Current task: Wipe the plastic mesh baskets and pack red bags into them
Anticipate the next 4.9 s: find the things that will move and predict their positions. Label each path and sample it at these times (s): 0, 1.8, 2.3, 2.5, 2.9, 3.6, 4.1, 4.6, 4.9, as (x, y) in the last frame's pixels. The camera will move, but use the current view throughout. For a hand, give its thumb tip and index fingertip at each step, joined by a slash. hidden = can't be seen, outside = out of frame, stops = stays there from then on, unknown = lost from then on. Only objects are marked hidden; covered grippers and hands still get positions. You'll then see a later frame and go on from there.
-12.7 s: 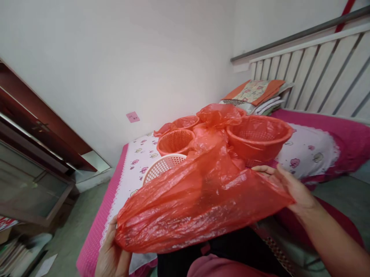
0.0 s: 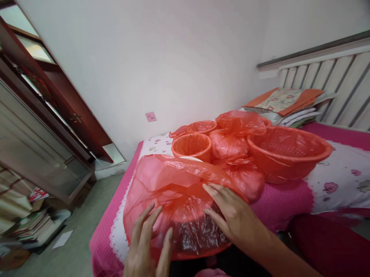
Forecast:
red plastic bag: (180, 204) (187, 195) (186, 192) (184, 193) (182, 192) (184, 197) (183, 198) (186, 200) (186, 202)
white plastic mesh basket: (182, 185) (182, 185) (185, 186) (185, 187) (183, 192) (186, 197) (185, 198) (187, 201) (186, 203)
left hand: (164, 235)/(162, 212) (160, 195)/(159, 193) unknown
right hand: (208, 206)/(202, 187) (216, 182)/(212, 178) (210, 169)/(208, 170) (211, 170)/(210, 170) (208, 174)/(208, 175) (201, 169)/(201, 168) (188, 170)/(192, 162) (189, 173)/(193, 161) (188, 174)/(193, 161)

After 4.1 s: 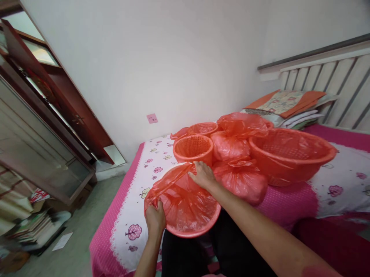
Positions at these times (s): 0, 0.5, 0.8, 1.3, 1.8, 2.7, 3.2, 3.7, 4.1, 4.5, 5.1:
red plastic bag: (185, 200) (188, 202) (188, 204) (192, 206) (192, 205) (193, 210) (189, 204) (188, 199) stops
white plastic mesh basket: (187, 200) (189, 203) (189, 205) (192, 206) (192, 205) (193, 210) (189, 204) (188, 199) stops
left hand: (159, 198)/(161, 208) (161, 185)/(157, 182) (169, 174)/(165, 175) (180, 164)/(178, 171) (180, 165)/(174, 175) (176, 176)/(170, 177) (172, 176)/(167, 176) stops
right hand: (189, 172)/(194, 163) (191, 175)/(195, 163) (190, 176)/(195, 163) (190, 175)/(196, 162) (196, 164)/(195, 168) unknown

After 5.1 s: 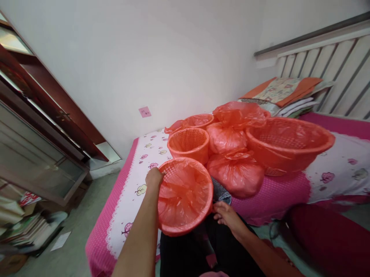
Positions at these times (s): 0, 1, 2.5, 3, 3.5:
red plastic bag: (184, 196) (183, 199) (178, 198) (178, 197) (176, 201)
left hand: (165, 172)/(158, 173) (165, 169)/(158, 160) unknown
right hand: (213, 204)/(214, 205) (189, 223)/(193, 228) (192, 220)/(195, 226) (192, 219)/(195, 224) (192, 224)/(197, 227)

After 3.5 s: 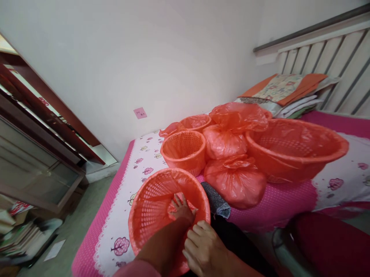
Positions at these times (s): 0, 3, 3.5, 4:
right hand: (184, 250)/(190, 255) (186, 243)/(190, 249) (185, 242)/(191, 249) (189, 249)/(194, 259)

